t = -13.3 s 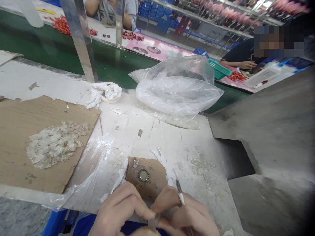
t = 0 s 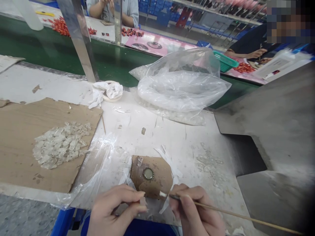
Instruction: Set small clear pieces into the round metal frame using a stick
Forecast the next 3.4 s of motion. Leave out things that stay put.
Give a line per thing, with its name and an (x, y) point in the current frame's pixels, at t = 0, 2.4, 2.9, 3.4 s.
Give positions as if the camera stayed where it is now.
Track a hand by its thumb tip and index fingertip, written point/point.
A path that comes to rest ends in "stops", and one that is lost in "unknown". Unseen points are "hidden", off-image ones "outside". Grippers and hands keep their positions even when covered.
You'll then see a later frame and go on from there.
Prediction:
thin wooden stick with white tip: (219, 210) hidden hidden (208, 217)
left hand: (145, 203)/(146, 200) (147, 206)/(155, 201) (153, 201)/(150, 197) (151, 196)/(145, 198)

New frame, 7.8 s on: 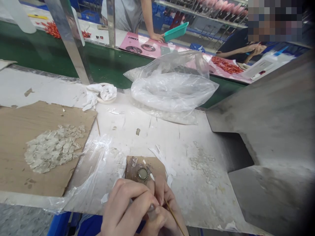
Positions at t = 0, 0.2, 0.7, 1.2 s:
thin wooden stick with white tip: (170, 210) (172, 200) (176, 203) (192, 201)
small clear plastic piece: (152, 211) (127, 185) (114, 152) hidden
left hand: (150, 197)/(158, 206) (125, 177)/(129, 177) (108, 155)/(116, 154) (108, 158)/(109, 159)
right hand: (151, 207)/(160, 206) (167, 188)/(164, 196) (156, 176)/(151, 174) (155, 179)/(150, 180)

